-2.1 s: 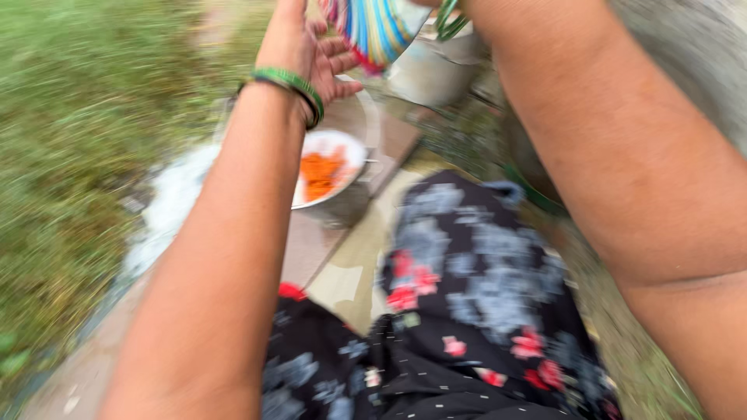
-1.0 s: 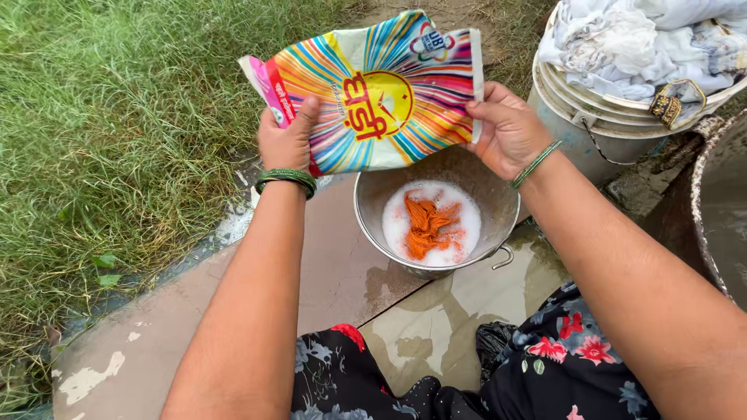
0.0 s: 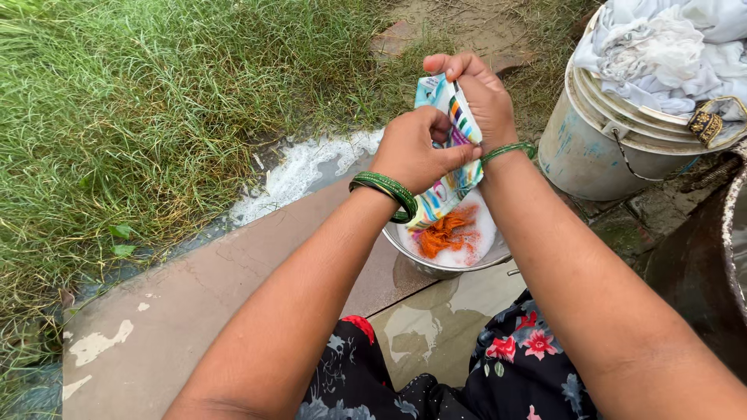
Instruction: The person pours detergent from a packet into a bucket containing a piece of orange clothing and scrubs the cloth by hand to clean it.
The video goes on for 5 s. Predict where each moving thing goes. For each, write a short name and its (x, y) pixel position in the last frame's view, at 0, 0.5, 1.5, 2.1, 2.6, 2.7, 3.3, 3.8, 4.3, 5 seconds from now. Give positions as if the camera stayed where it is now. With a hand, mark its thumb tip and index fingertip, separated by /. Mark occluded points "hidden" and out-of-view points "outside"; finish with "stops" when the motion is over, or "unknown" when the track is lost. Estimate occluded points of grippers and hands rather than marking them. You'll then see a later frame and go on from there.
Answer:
colourful detergent packet: (449, 157) (422, 169) (426, 168) (429, 178) (471, 164) (465, 150) (442, 127) (431, 127) (425, 115) (404, 114)
left hand: (476, 155)/(448, 135) (409, 130)/(416, 128) (401, 132)/(403, 147) (445, 131)/(437, 141) (455, 130)/(443, 195) (443, 129)/(460, 193) (391, 108)/(411, 109) (385, 110)/(403, 117) (367, 94)/(388, 97) (360, 92)/(384, 96)
right hand: (455, 74)/(457, 74) (415, 138)/(411, 127) (452, 126)/(454, 118) (462, 184)/(449, 187) (460, 127)/(474, 121) (460, 123)/(475, 111) (424, 169)/(414, 155) (417, 163)/(445, 162) (420, 167)/(428, 159) (417, 167)/(431, 154)

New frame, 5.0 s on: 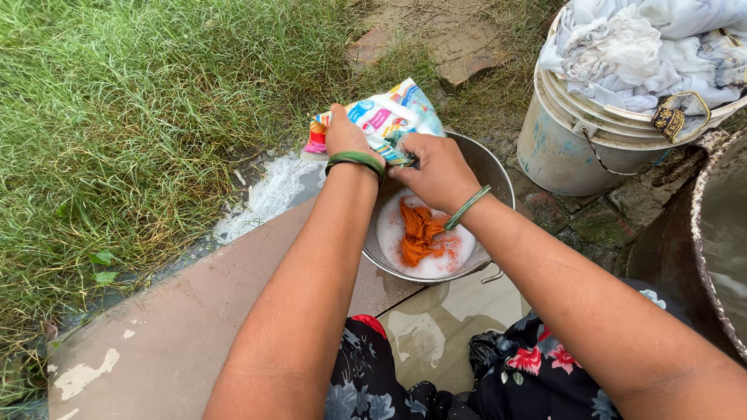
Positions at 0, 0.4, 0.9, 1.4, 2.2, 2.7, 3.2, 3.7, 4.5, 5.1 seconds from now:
colourful detergent packet: (379, 121) (385, 125) (367, 102) (375, 104) (396, 88) (397, 97) (397, 95) (394, 101) (364, 118) (357, 120)
left hand: (335, 101)/(360, 104) (365, 107)/(380, 111) (337, 94)/(356, 89) (343, 95)/(361, 90) (377, 107)/(391, 108) (372, 105)/(388, 100) (374, 104)/(392, 101) (364, 106)/(387, 101) (339, 104)/(358, 100) (329, 101)/(354, 103)
right hand: (394, 173)/(407, 160) (395, 174)/(410, 164) (403, 171)/(422, 170) (409, 154)/(401, 134) (404, 140)/(396, 116) (396, 145)/(395, 126) (390, 146)/(382, 114) (384, 148)/(382, 128) (382, 170)/(370, 160) (380, 180)/(362, 161)

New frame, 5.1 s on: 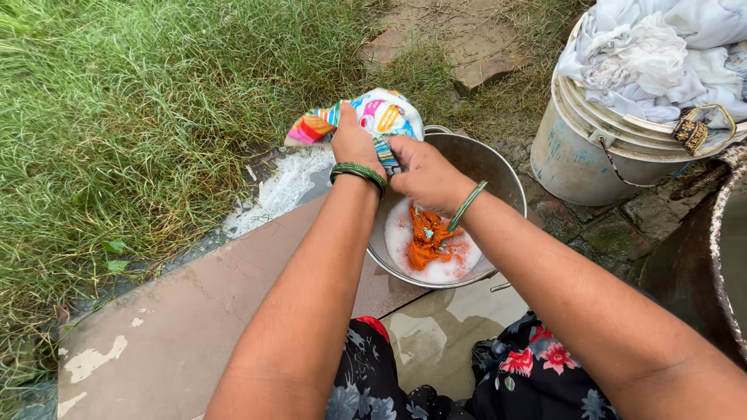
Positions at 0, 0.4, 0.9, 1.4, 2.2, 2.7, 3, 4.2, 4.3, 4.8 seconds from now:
colourful detergent packet: (369, 120) (363, 121) (340, 137) (365, 119) (363, 117) (367, 100) (378, 84) (439, 80) (444, 82) (518, 149)
left hand: (341, 100)/(366, 102) (337, 101)/(362, 107) (363, 98)/(378, 112) (346, 103)/(367, 108) (335, 97)/(362, 98) (324, 82)/(350, 76) (338, 67)/(366, 59) (419, 69)/(437, 69) (426, 70)/(447, 71) (435, 121)/(467, 185)
right hand: (390, 181)/(372, 162) (387, 181)/(378, 165) (385, 169)/(369, 150) (379, 180)/(372, 161) (381, 182)/(376, 166) (423, 160)/(427, 162) (423, 191)/(422, 185) (511, 22)/(484, 78) (502, 35)/(495, 69) (517, 66)/(518, 72)

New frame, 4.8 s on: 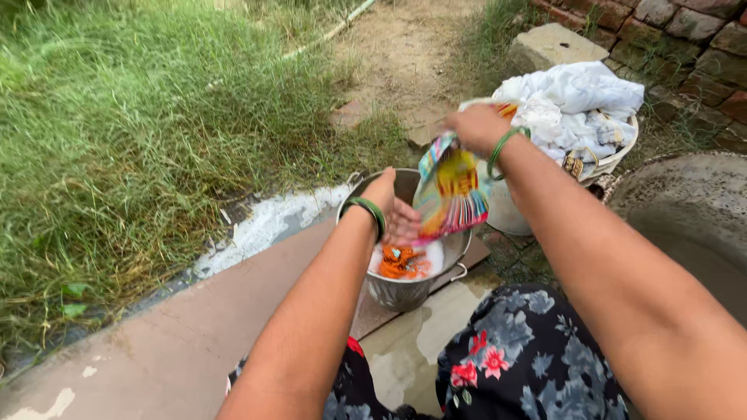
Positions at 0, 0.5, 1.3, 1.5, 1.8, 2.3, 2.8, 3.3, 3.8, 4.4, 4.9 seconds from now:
colourful detergent packet: (453, 187) (463, 142) outside outside outside outside outside hidden hidden hidden hidden
orange cloth: (402, 261) (402, 261) (402, 261) (402, 261) (402, 261) (402, 261) (402, 261) (402, 261) (402, 316) (407, 294) (403, 294)
left hand: (389, 167)/(417, 217) (406, 159)/(414, 165) unknown
right hand: (445, 129)/(447, 133) (515, 89)/(518, 100) unknown

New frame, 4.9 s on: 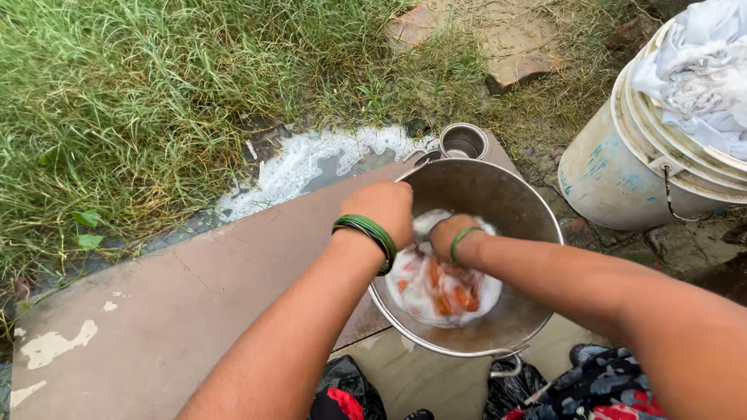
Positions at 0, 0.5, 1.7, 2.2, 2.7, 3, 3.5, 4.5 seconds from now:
orange cloth: (446, 286) (457, 276) (480, 236) (455, 268) (451, 220) (493, 259) (525, 278) (495, 269)
left hand: (396, 213)/(398, 206) (434, 190)/(455, 210) (423, 181)/(431, 195) (430, 186)/(454, 195) (435, 178)/(443, 197) (449, 175)/(459, 178) (461, 193)/(452, 201) (427, 166)/(437, 156)
right hand: (442, 272)/(450, 254) (439, 213)/(444, 217) (462, 163)/(427, 187) (443, 206)/(435, 213) (433, 194)/(439, 200) (433, 211)/(437, 214) (438, 191)/(440, 207) (465, 178)/(446, 195)

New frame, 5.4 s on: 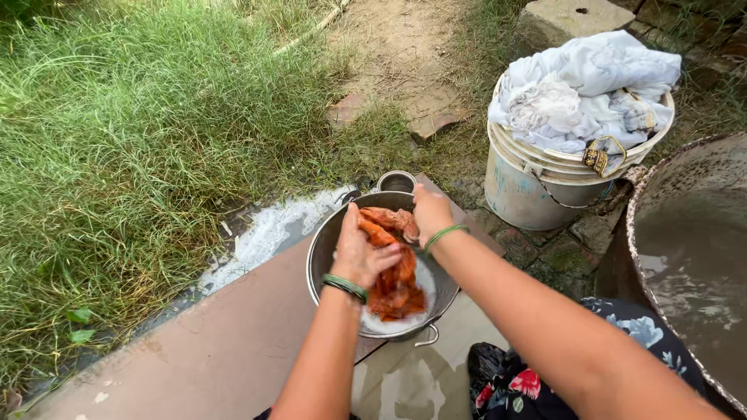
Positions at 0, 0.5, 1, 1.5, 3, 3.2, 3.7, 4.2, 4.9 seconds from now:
orange cloth: (392, 262) (400, 249) (394, 257) (383, 249) (402, 255) (366, 236) (398, 246) (353, 237) (401, 267)
left hand: (356, 208)/(387, 223) (364, 209)/(384, 220) (366, 210)/(378, 208) (369, 210)/(375, 205) (375, 214)/(390, 221) (359, 214)/(365, 218) (369, 205)/(389, 210) (346, 212)/(358, 211) (390, 216)/(384, 231)
right hand: (414, 184)/(408, 201) (392, 207)/(395, 222) (397, 201)/(397, 217) (411, 191)/(400, 206) (399, 171)/(398, 200) (367, 210)/(372, 230) (415, 174)/(408, 201) (377, 198)/(383, 217) (390, 204)/(404, 201)

